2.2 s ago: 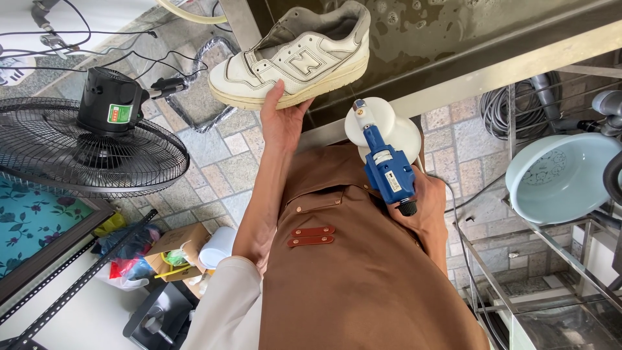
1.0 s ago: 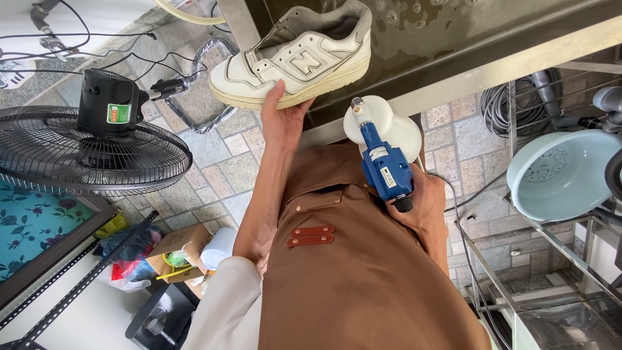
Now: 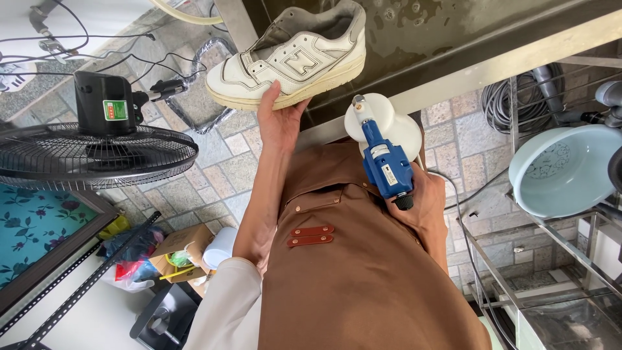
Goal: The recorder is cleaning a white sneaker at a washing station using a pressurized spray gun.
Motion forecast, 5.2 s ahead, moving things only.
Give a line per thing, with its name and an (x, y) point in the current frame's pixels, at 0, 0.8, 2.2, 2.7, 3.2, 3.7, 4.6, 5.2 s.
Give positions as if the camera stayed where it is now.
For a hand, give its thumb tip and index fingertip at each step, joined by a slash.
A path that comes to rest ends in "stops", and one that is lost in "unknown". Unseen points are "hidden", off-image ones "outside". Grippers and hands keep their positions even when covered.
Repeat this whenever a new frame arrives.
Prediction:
white New Balance sneaker: (290, 58) (289, 60) (294, 61) (292, 61) (287, 59) (278, 57) (275, 59) (276, 47)
blue spray gun with white bottle: (384, 156) (386, 153) (383, 155) (387, 153) (383, 158) (402, 148) (418, 135) (422, 134)
left hand: (275, 84)/(283, 71) (274, 85)/(282, 72) (280, 86)/(287, 73) (277, 85)/(285, 73) (272, 86)/(278, 70) (251, 84)/(269, 68) (236, 111)/(250, 84) (236, 97)/(251, 73)
right hand: (386, 186)/(398, 174) (387, 184)/(398, 175) (386, 186)/(398, 174) (386, 185)/(400, 176) (389, 191)/(398, 172) (392, 177)/(405, 175) (401, 163)/(409, 160) (403, 162)/(407, 162)

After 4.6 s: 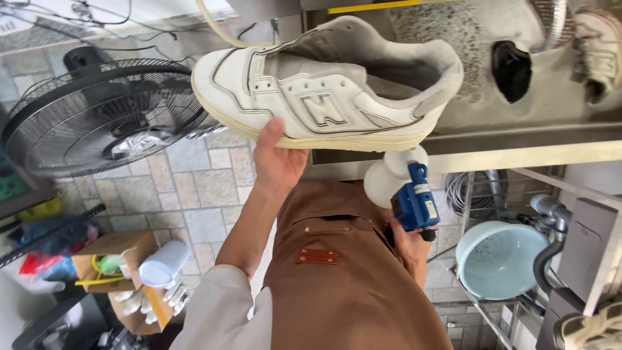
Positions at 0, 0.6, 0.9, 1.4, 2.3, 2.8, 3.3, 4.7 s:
white New Balance sneaker: (326, 92) (330, 83) (297, 77) (305, 89) (312, 89) (310, 91) (313, 91) (302, 109)
blue spray gun with white bottle: (410, 192) (412, 192) (409, 188) (385, 194) (379, 192) (380, 192) (385, 191) (412, 191)
left hand: (278, 122)/(294, 105) (283, 111)/(298, 96) (296, 103)/(290, 83) (302, 109)/(294, 94) (308, 110)/(299, 96) (306, 111)/(299, 97) (306, 111)/(301, 98) (264, 121)/(272, 91)
right hand: (391, 212)/(398, 212) (392, 212)/(394, 214) (389, 208)/(395, 210) (376, 221)/(388, 220) (374, 221)/(386, 214) (378, 224)/(389, 217) (378, 222)/(389, 212) (396, 211)/(401, 213)

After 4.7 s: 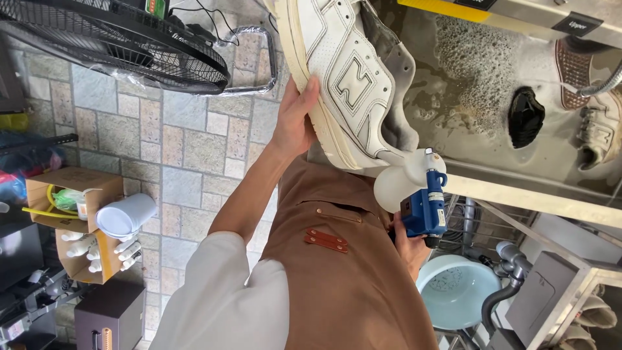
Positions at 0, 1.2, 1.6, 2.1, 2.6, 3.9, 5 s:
white New Balance sneaker: (348, 83) (334, 72) (332, 77) (318, 71) (338, 63) (383, 93) (390, 95)
blue spray gun with white bottle: (418, 199) (424, 206) (415, 205) (417, 210) (417, 203) (381, 207) (381, 207)
left hand: (309, 82)/(322, 55) (326, 89)/(331, 54) (287, 92)/(329, 90) (283, 106)/(300, 102) (318, 111)/(310, 72) (346, 99)/(340, 75) (351, 100)/(348, 76)
right hand: (397, 215)/(401, 217) (398, 214)/(401, 214) (390, 213)/(392, 216) (391, 216)/(390, 220) (391, 210)/(391, 215) (374, 238)/(387, 224) (377, 239)/(387, 225)

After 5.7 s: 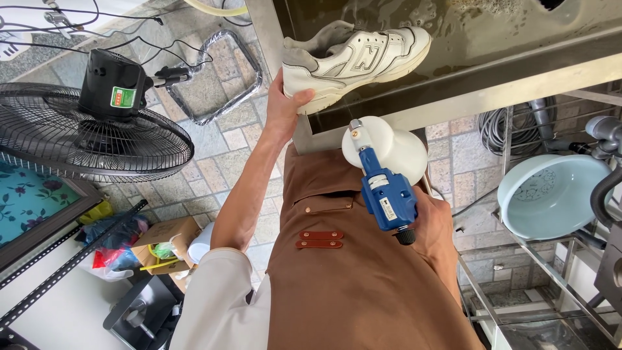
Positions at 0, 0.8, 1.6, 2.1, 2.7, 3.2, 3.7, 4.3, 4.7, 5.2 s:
white New Balance sneaker: (354, 62) (355, 63) (356, 65) (359, 67) (358, 67) (359, 70) (359, 69) (361, 69) stops

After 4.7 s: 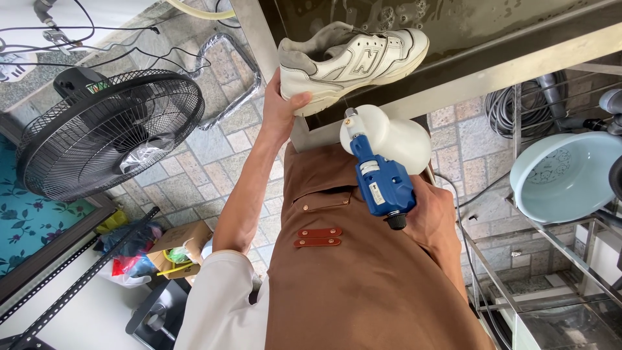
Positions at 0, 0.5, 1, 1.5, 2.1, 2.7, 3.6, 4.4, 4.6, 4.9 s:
white New Balance sneaker: (351, 63) (353, 66) (353, 67) (351, 67) (350, 65) (348, 67) (323, 35) (344, 49) stops
blue spray gun with white bottle: (382, 170) (383, 170) (388, 167) (379, 174) (381, 171) (384, 167) (438, 131) (382, 181) stops
left hand: (309, 95)/(301, 64) (312, 97)/(302, 66) (310, 97)/(301, 65) (311, 98)/(301, 66) (310, 97)/(301, 67) (307, 97)/(298, 66) (251, 122)/(242, 84) (301, 95)/(288, 59) stops
right hand: (390, 204)/(401, 178) (388, 206)/(401, 177) (386, 206)/(404, 178) (386, 209)/(399, 181) (387, 209)/(400, 180) (388, 205)/(402, 169) (416, 155)/(420, 153) (390, 204)/(398, 188) stops

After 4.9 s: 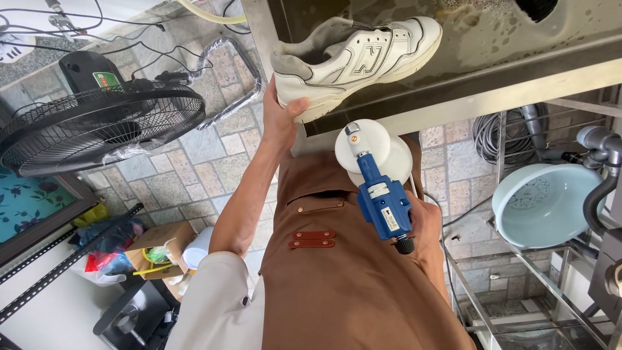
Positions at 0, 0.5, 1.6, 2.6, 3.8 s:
white New Balance sneaker: (354, 63) (354, 65) (293, 35) (284, 62) (296, 77)
blue spray gun with white bottle: (381, 190) (382, 186) (415, 144) (422, 146) (414, 122)
left hand: (306, 101)/(297, 68) (305, 103)/(297, 67) (231, 109)/(223, 74) (275, 120)/(258, 101) (291, 128)/(287, 110)
right hand: (386, 213)/(392, 196) (388, 212)/(395, 199) (401, 169)/(408, 165) (406, 168)/(415, 165) (408, 144)/(415, 146)

